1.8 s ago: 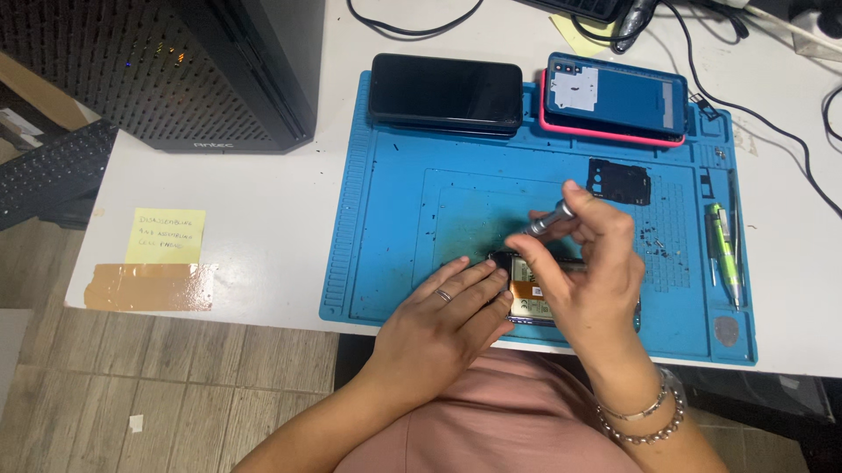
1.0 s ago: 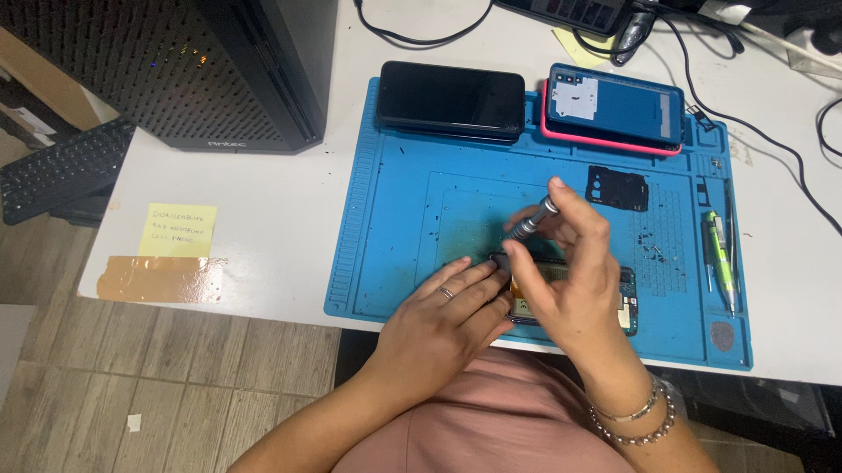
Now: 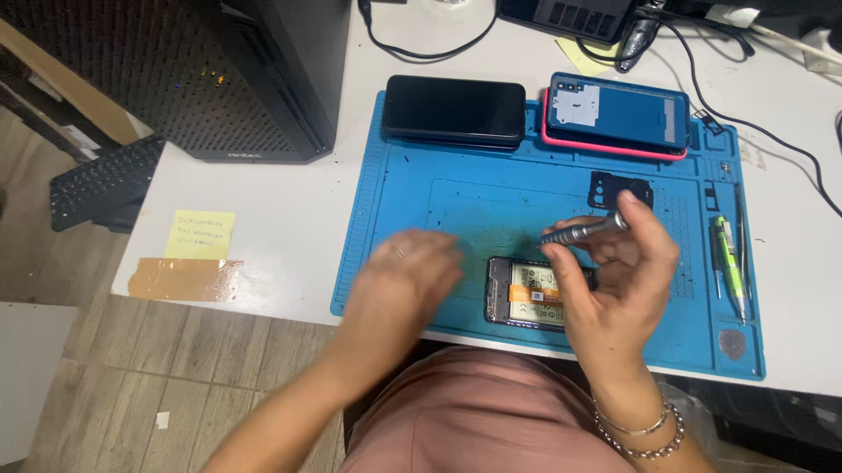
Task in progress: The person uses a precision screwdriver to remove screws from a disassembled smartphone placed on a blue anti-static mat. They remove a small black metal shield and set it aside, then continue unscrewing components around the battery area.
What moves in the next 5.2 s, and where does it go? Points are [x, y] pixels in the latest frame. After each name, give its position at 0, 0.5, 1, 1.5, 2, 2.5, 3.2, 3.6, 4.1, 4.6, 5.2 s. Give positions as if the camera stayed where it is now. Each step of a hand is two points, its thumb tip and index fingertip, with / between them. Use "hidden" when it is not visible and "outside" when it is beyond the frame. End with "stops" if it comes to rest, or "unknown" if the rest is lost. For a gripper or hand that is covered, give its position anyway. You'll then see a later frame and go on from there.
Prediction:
silver precision screwdriver: [579, 231] [600, 242] [612, 243] [615, 250] [614, 251] [616, 250] [615, 249] [609, 249] [612, 249] [588, 264] [544, 283]
left hand: [457, 274]/[462, 258] [444, 213]/[440, 217] [447, 213]/[448, 214] [498, 315]/[499, 322] [517, 301]/[509, 316] [509, 306]/[506, 320] [511, 317]/[513, 323] [514, 323]/[517, 319] [504, 320]/[518, 312] [505, 325]/[516, 317] [499, 320]/[496, 315]
right hand: [549, 244]/[624, 202] [568, 251]/[649, 209] [576, 251]/[666, 215] [577, 258]/[665, 221] [578, 259]/[664, 222] [579, 259]/[666, 221] [576, 261]/[663, 221] [570, 261]/[657, 219] [573, 260]/[661, 219] [557, 285]/[632, 233] [526, 308]/[570, 250]

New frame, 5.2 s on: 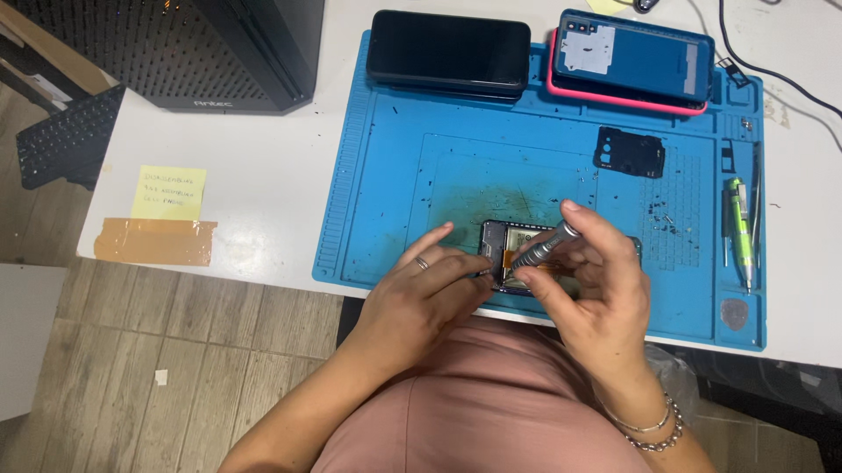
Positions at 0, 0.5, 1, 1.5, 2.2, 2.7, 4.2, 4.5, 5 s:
silver precision screwdriver: [541, 251] [534, 261] [526, 260] [526, 265] [519, 269] [530, 262] [531, 260] stops
right hand: [520, 277]/[570, 215] [520, 281]/[561, 230] [528, 280]/[550, 229] [518, 282]/[551, 243] [520, 290]/[544, 249] [502, 289]/[556, 238] [513, 281]/[559, 235] [514, 284]/[569, 225] [516, 289]/[567, 228]

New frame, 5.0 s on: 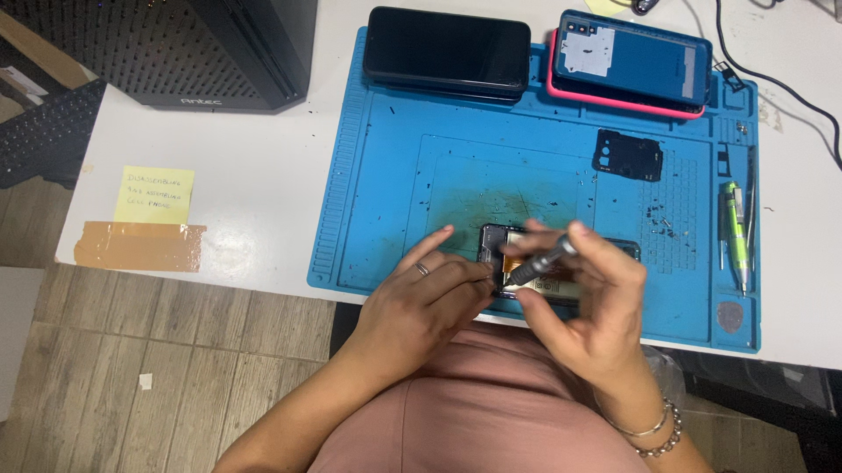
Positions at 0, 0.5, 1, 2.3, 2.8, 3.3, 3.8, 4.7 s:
silver precision screwdriver: [539, 263] [535, 271] [588, 255] [617, 257] [622, 255] [620, 255] [614, 253] [560, 212]
left hand: [493, 296]/[495, 286] [496, 293]/[485, 295] [498, 298]/[492, 294] [510, 250]/[510, 251] [511, 252]/[513, 248] [503, 252]/[513, 245] [506, 255]/[515, 252] [502, 294]/[500, 274]
right hand: [518, 295]/[573, 234] [525, 292]/[565, 243] [557, 265]/[647, 224] [590, 266]/[679, 219] [594, 269]/[679, 218] [594, 268]/[679, 215] [588, 264]/[676, 217] [534, 234]/[601, 171]

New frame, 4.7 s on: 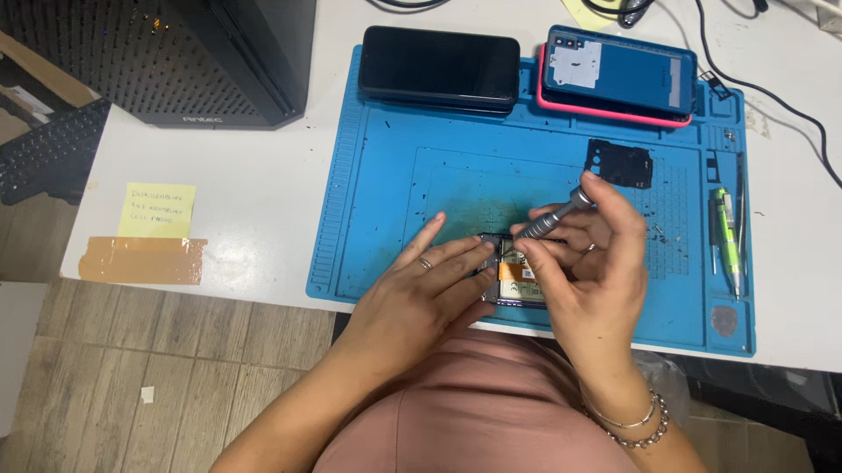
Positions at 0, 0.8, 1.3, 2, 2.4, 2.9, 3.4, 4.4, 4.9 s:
silver precision screwdriver: [546, 222] [530, 231] [536, 236] [535, 235] [530, 238] [521, 242] [537, 234] [524, 248] [541, 238]
right hand: [522, 244]/[584, 182] [513, 252]/[560, 201] [511, 253]/[571, 212] [508, 253]/[573, 205] [526, 255]/[566, 214] [518, 259]/[552, 217] [504, 254]/[569, 213] [508, 267]/[550, 230] [519, 257]/[574, 215]

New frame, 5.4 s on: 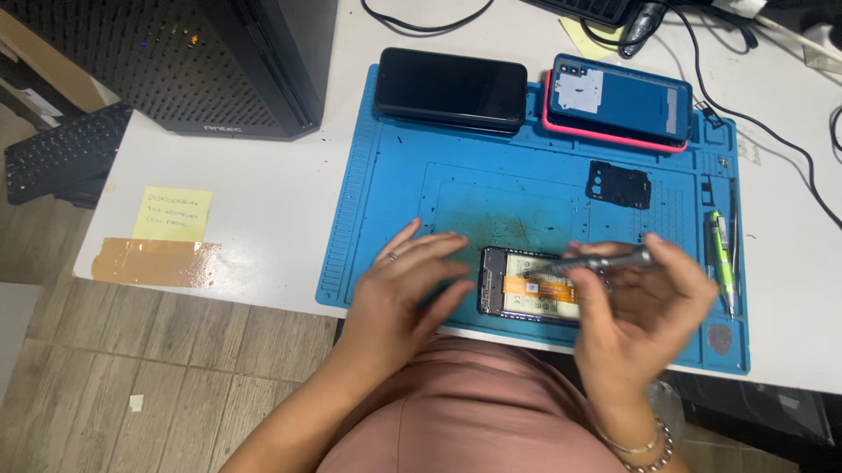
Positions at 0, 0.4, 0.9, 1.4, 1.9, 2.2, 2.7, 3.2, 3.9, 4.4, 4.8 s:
silver precision screwdriver: [592, 264] [669, 258] [664, 265] [662, 268] [660, 266] [659, 266] [659, 266] [645, 258] [554, 233] [521, 232] [517, 234]
left hand: [471, 288]/[469, 274] [465, 248]/[471, 238] [493, 228]/[494, 237] [469, 264]/[474, 265] [481, 264]/[479, 269] [483, 261]/[480, 266] [481, 269]/[486, 261] [476, 267]/[481, 275] [486, 321]/[497, 214] [481, 323]/[490, 217] [482, 324]/[490, 219]
right hand: [573, 265]/[655, 245] [694, 252]/[715, 218] [686, 262]/[709, 218] [688, 262]/[713, 221] [681, 262]/[707, 220] [681, 260]/[706, 218] [682, 260]/[708, 219] [648, 264]/[696, 209] [536, 257]/[594, 184] [505, 252]/[553, 192] [501, 255]/[547, 194]

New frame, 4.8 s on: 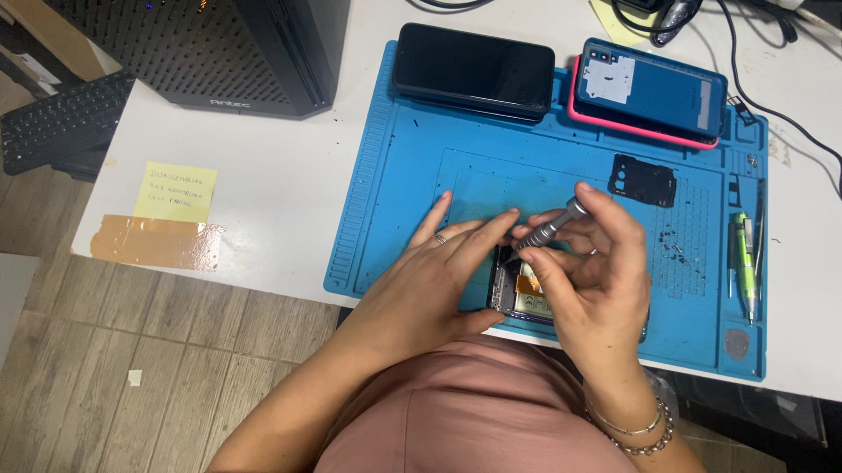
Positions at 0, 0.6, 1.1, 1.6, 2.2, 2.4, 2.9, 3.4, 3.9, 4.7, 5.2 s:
silver precision screwdriver: [545, 233] [543, 251] [534, 249] [533, 247] [527, 255] [531, 249] [533, 254] [539, 247] [528, 259] [592, 254] [635, 255]
left hand: [499, 323]/[516, 215] [498, 326]/[513, 202] [497, 328]/[506, 201] [497, 327]/[504, 199] [498, 331]/[507, 202] [498, 329]/[509, 200] [500, 328]/[507, 199] [502, 332]/[508, 198] [500, 330]/[506, 197] [507, 335]/[515, 199] [509, 232]/[506, 242]
right hand: [526, 253]/[580, 192] [517, 267]/[574, 230] [525, 266]/[559, 220] [505, 274]/[565, 223] [520, 278]/[554, 236] [517, 269]/[556, 229] [521, 278]/[555, 234] [508, 268]/[569, 226] [522, 279]/[551, 240] [562, 268]/[646, 231] [608, 263]/[701, 228]

